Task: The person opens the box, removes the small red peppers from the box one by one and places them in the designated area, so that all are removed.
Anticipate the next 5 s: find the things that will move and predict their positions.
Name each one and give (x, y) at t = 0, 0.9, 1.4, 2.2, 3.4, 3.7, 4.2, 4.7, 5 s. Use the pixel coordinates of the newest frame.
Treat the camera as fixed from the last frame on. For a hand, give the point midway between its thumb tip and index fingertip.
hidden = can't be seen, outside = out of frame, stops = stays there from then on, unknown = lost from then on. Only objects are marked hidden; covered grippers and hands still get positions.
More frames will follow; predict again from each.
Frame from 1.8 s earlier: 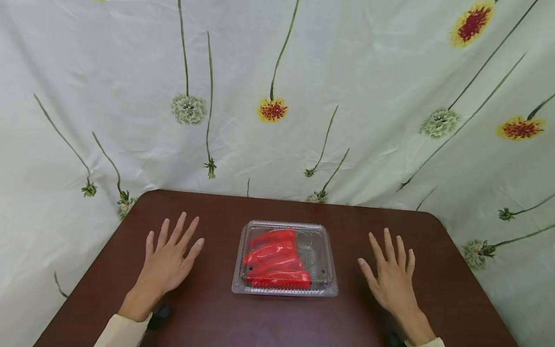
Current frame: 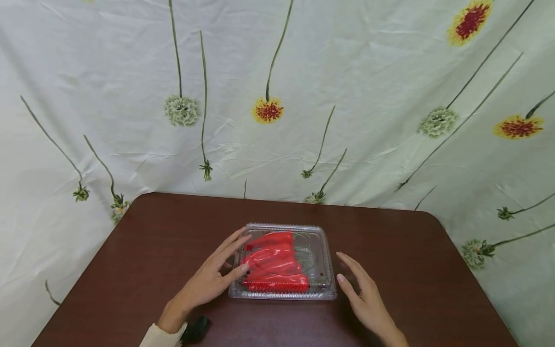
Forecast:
right hand: (327, 264) (321, 271) (320, 274) (316, 278) (316, 287) stops

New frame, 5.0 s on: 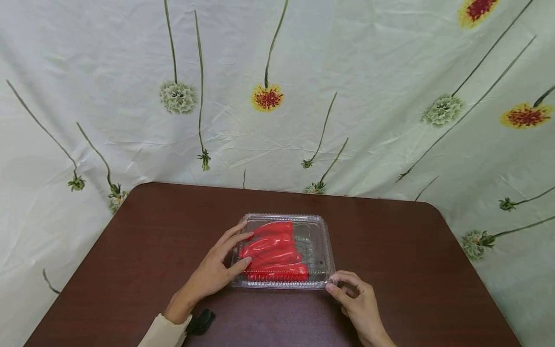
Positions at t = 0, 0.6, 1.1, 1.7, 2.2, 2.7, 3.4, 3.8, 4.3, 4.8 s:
left hand: (242, 246) (241, 244) (241, 244) (233, 239) (220, 255) (223, 258) (226, 260) (229, 267) (235, 269) (235, 274)
right hand: (317, 281) (320, 279) (319, 271) stops

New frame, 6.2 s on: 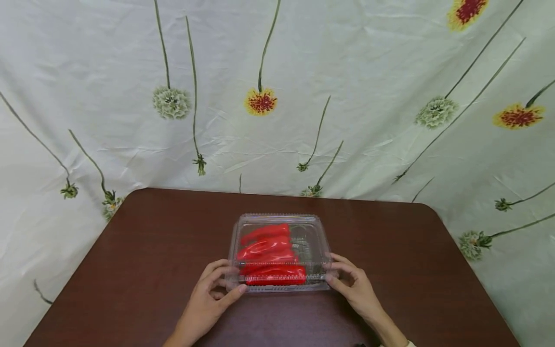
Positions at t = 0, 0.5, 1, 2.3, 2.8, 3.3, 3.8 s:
clear plastic clamshell box: (279, 252) (280, 236) stops
left hand: (232, 279) (234, 265) (231, 240) (232, 249) stops
right hand: (314, 273) (315, 272) (314, 273) (310, 260) (290, 263) (274, 269) (273, 272)

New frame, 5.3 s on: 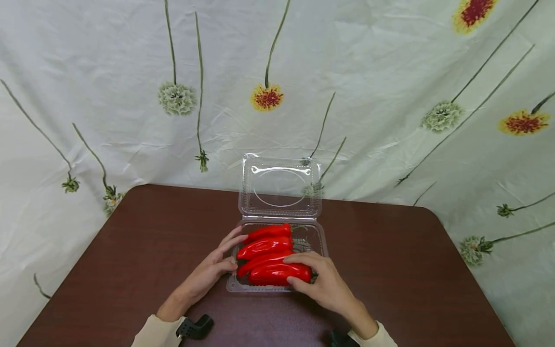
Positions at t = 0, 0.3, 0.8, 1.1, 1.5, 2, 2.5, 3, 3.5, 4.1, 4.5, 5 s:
small red pepper: (281, 273) (285, 269) (293, 263) (303, 248) (319, 237) (333, 230) (344, 231) (344, 236) stops
right hand: (275, 270) (277, 268) (283, 262) (290, 252) (305, 238) (318, 231) (330, 229) (332, 232) (334, 234) (334, 235) (336, 233) (342, 226)

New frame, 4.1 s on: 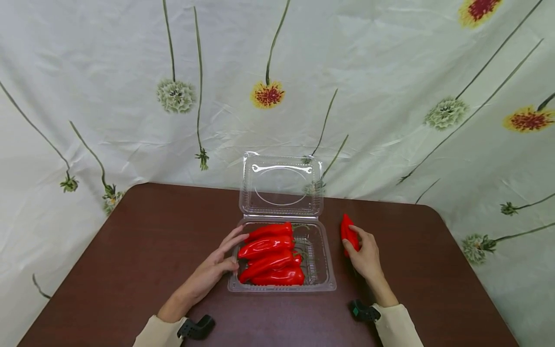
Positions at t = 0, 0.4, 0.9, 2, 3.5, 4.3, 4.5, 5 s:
small red pepper: (268, 261) (268, 261) (268, 261) (268, 261) (266, 267) (267, 261) (269, 260) (274, 251)
right hand: (336, 234) (338, 232) (343, 225) (280, 253) (255, 267) (257, 261) (259, 260) (267, 251)

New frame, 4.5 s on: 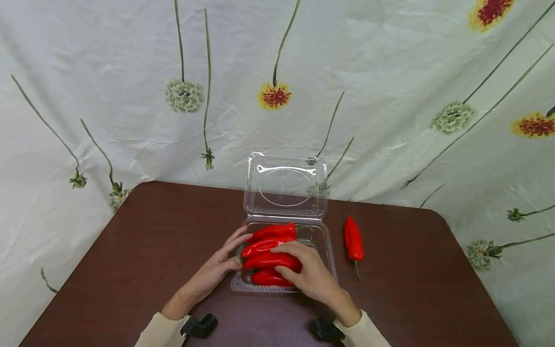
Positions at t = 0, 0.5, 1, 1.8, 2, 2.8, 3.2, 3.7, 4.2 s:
small red pepper: (273, 260) (278, 251) (289, 243) (326, 237) (338, 234) (367, 230) (374, 231) (374, 234) (370, 237)
right hand: (262, 260) (271, 251) (281, 243) (311, 236) (320, 234) (352, 229) (357, 230) (357, 233) (354, 234)

